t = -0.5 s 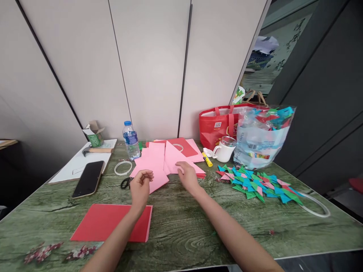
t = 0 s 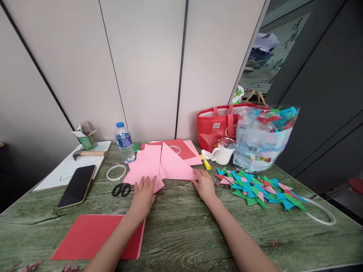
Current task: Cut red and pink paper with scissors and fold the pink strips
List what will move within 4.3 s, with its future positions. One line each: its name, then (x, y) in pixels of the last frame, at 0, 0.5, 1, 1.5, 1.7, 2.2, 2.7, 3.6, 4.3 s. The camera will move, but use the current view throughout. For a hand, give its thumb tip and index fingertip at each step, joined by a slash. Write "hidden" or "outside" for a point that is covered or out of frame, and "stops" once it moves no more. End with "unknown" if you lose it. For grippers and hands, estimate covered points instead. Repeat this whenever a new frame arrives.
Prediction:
pink paper sheet with diagonal fold: (175, 165) (180, 163) (183, 159) (162, 170) (157, 182) (152, 180) (154, 184) (171, 188) (169, 177)
left hand: (150, 194)/(156, 179) (144, 187)/(158, 179) (154, 186)/(157, 173) (128, 173)/(148, 163) (133, 172)/(146, 170) (136, 172)/(145, 167) (143, 180)/(143, 173) (155, 189)/(155, 183) (155, 187)/(159, 183)
right hand: (194, 179)/(193, 171) (197, 179)/(196, 169) (197, 170)/(196, 167) (188, 183)/(184, 172) (186, 189)/(180, 177) (186, 186)/(178, 183) (186, 188)/(179, 183) (189, 182)/(188, 185) (192, 178)/(190, 177)

